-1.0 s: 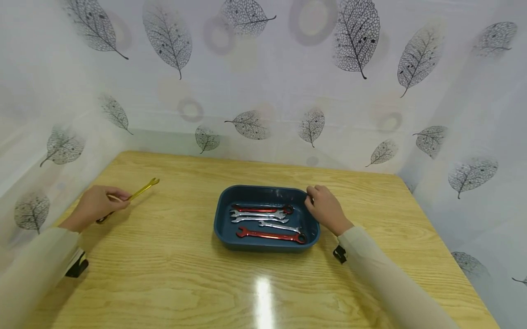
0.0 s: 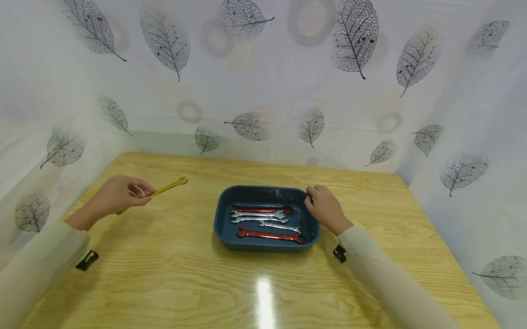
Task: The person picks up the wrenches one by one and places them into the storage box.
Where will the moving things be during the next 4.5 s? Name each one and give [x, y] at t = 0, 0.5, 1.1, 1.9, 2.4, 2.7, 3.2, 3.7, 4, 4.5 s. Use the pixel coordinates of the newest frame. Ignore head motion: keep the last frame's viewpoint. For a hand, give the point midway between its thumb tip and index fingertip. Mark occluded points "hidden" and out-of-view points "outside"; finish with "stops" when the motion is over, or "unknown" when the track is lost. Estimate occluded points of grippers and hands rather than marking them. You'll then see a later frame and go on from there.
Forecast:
gold wrench: [153, 194] [169, 190] [196, 187] [221, 188] [238, 191] [245, 193] [258, 199] [270, 207] [272, 208] [274, 211]
left hand: [151, 198] [166, 194] [193, 190] [218, 192] [236, 194] [243, 197] [256, 202] [268, 209] [271, 211] [272, 213]

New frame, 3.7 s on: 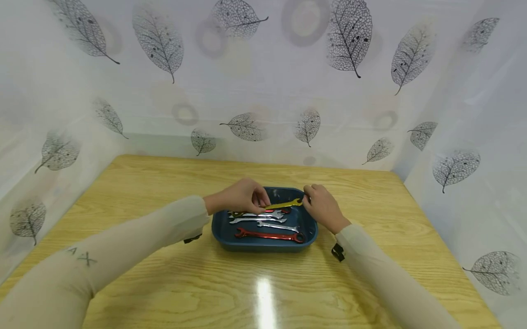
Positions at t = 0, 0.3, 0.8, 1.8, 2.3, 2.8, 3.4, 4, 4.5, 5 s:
gold wrench: [267, 207] [270, 209] [271, 212] [267, 221] [267, 225] stops
left hand: [266, 210] [269, 212] [270, 214] [266, 223] [263, 226] [262, 227] [262, 228] [263, 228] [265, 229] [268, 226]

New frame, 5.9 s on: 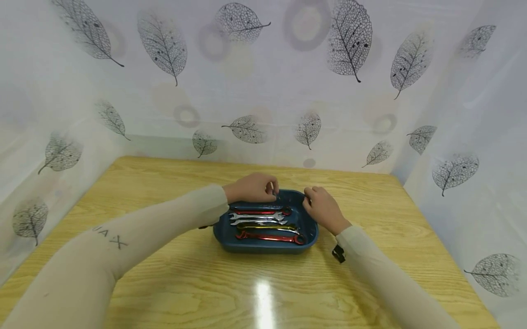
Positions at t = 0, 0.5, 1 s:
left hand: [275, 198] [272, 182] [256, 162]

